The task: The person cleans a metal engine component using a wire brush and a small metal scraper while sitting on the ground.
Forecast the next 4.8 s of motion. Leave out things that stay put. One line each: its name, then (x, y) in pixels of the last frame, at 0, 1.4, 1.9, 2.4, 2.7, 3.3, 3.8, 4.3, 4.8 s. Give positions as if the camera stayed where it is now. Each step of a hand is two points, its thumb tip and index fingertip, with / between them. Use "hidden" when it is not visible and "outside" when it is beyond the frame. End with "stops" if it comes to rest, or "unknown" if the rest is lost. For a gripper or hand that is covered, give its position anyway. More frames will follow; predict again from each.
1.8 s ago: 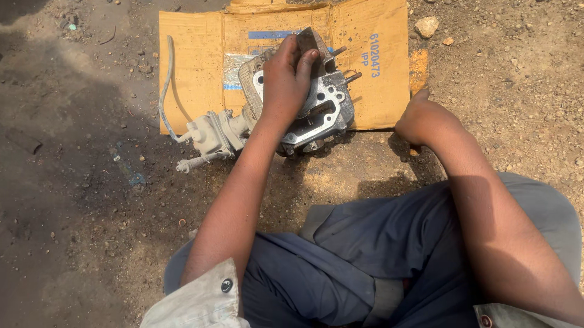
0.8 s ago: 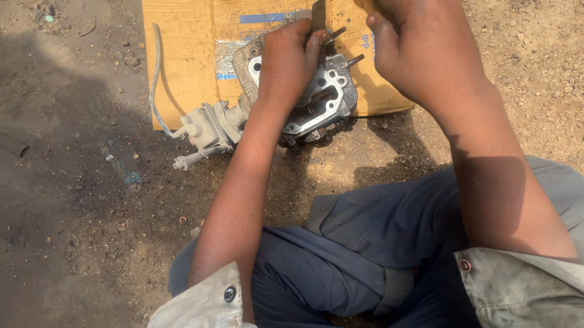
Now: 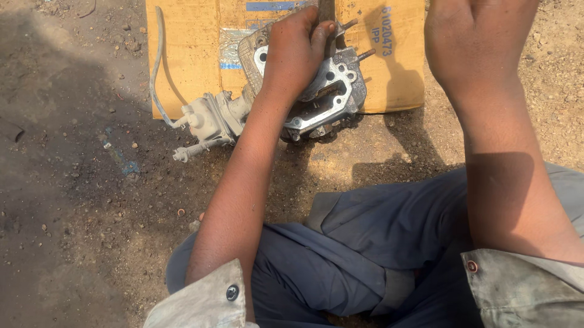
wooden-handled wire brush: hidden (377, 8) (348, 15) (356, 9) (362, 5) hidden hidden hidden (381, 10)
small flat metal scraper: (327, 13) (323, 12) (323, 17) (324, 21) (320, 11) (320, 15) (300, 22) (331, 21) (327, 22)
left hand: (330, 23)/(318, 32) (329, 24)/(318, 29) (326, 28)/(317, 29) (325, 24)/(315, 24) (324, 26)/(314, 22) (320, 18)/(311, 22) (297, 6)/(296, 10) (331, 27)/(320, 30) (331, 28)/(319, 33)
right hand: outside/(447, 13) (391, 15)/(401, 5) (387, 23)/(388, 4) unknown

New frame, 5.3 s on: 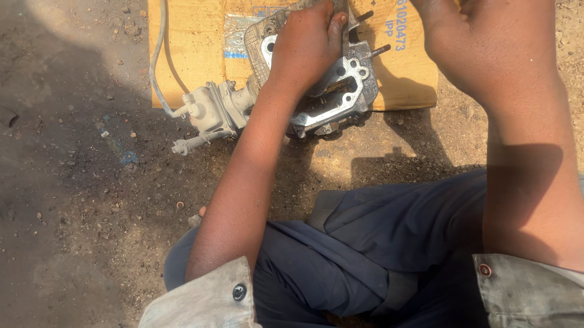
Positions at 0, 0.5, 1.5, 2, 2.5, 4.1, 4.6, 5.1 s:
small flat metal scraper: (341, 16) (337, 14) (339, 23) (343, 30) (338, 23) (343, 19) (347, 18) (360, 24)
left hand: (341, 17)/(330, 26) (336, 18)/(325, 23) (339, 18)/(332, 17) (342, 17)/(337, 17) (340, 17)/(332, 20) (343, 22)/(341, 17) (347, 24)/(340, 20) (355, 40)/(340, 44)

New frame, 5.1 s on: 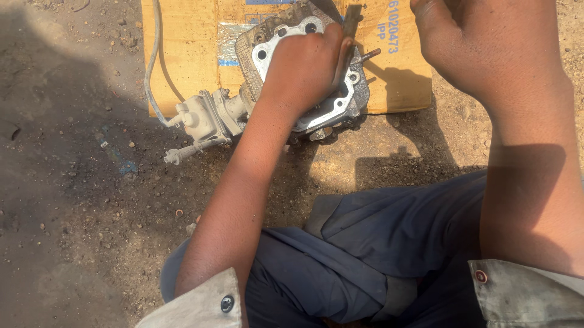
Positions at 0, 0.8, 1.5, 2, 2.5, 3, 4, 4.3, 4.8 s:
wooden-handled wire brush: hidden hidden hidden (400, 15) hidden hidden hidden hidden outside
small flat metal scraper: (351, 25) (330, 25) (346, 18) (347, 14) (338, 18) (327, 23) (321, 26) (289, 23) (295, 47)
left hand: (347, 41)/(332, 46) (327, 21)/(316, 24) (335, 32)/(328, 26) (337, 29)/(326, 30) (332, 24)/(324, 20) (323, 19)/(316, 23) (317, 38)/(308, 38) (284, 21)/(276, 27) (289, 62)/(281, 54)
right hand: (435, 6)/(440, 13) (430, 4)/(438, 7) outside/(439, 6) (411, 43)/(417, 22) unknown

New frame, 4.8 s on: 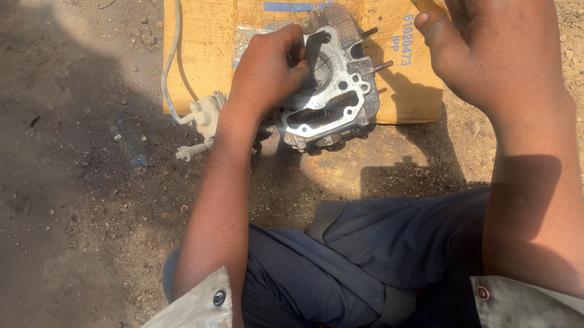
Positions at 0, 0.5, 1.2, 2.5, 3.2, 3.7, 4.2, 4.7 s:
wooden-handled wire brush: (431, 7) (409, 13) (415, 19) (405, 24) (403, 24) (434, 14) (467, 4) outside
small flat metal scraper: (312, 50) (321, 49) (262, 22) (303, 34) (303, 38) (330, 33) (303, 17) outside
left hand: (305, 65)/(299, 57) (302, 62)/(307, 39) (261, 15)/(271, 13) (297, 53)/(310, 29) (318, 46)/(321, 39) (333, 43)/(325, 30) (305, 15)/(299, 12) (311, 6)/outside
right hand: (440, 32)/(455, 24) (417, 37)/(430, 8) (422, 41)/(441, 18) (420, 38)/(441, 29) (434, 34)/(443, 24) (469, 12)/(453, 23) outside outside/(470, 2)

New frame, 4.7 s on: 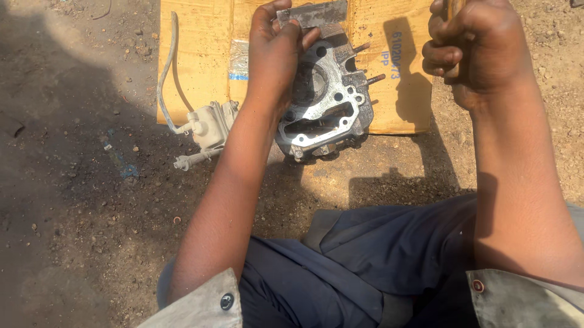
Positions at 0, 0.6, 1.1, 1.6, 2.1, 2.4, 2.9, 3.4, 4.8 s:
wooden-handled wire brush: (454, 13) (326, 26) (352, 51) (338, 18) (342, 6) outside (316, 3) (295, 42) (336, 34)
small flat metal scraper: (315, 15) (429, 68) (429, 68) (429, 68) (429, 68) (429, 68) (429, 68) (429, 68) hidden
metal cylinder head with attached carburetor: (313, 93) (300, 68) (302, 65) (315, 69) (318, 68) (318, 62) (317, 72) (326, 66) (327, 70)
left hand: (303, 26)/(297, 1) (312, 105)/(249, 55) (334, 122)/(263, 58) (347, 127)/(280, 63) (345, 114)/(281, 51) (352, 120)/(285, 54) (348, 121)/(283, 56) (343, 120)/(275, 51) (336, 106)/(291, 69)
right hand: (448, 17)/(446, 28) (360, 76)/(347, 33) (375, 100)/(356, 62) (364, 65)/(366, 44) (377, 93)/(372, 57) (397, 69)/(378, 21) (363, 66)/(345, 7) (342, 103)/(325, 58) (363, 68)/(365, 50)

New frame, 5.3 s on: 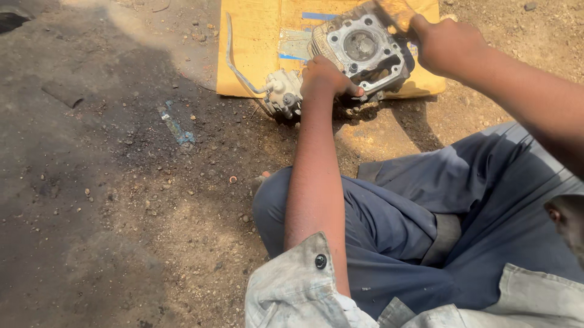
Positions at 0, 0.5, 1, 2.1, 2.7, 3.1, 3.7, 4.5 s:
wooden-handled wire brush: (400, 15) (378, 10) (360, 9) (380, 8) (407, 39) (409, 62) (377, 5) (396, 26)
metal cylinder head with attached carburetor: (361, 55) (356, 61) (349, 64) (362, 60) (361, 52) (354, 51) (360, 68) (368, 65)
left hand: (365, 91)/(320, 64) (393, 78)/(326, 42) (385, 78)/(317, 37) (395, 76)/(326, 32) (392, 70)/(327, 19) (383, 69)/(321, 17) (389, 82)/(327, 31) (399, 79)/(338, 24)
right hand: (424, 46)/(418, 33) (405, 43)/(391, 17) (397, 43)/(380, 20) (399, 40)/(387, 10) (429, 64)/(422, 42) (416, 80)/(409, 56) (391, 30)/(395, 17) (408, 56)/(411, 33)

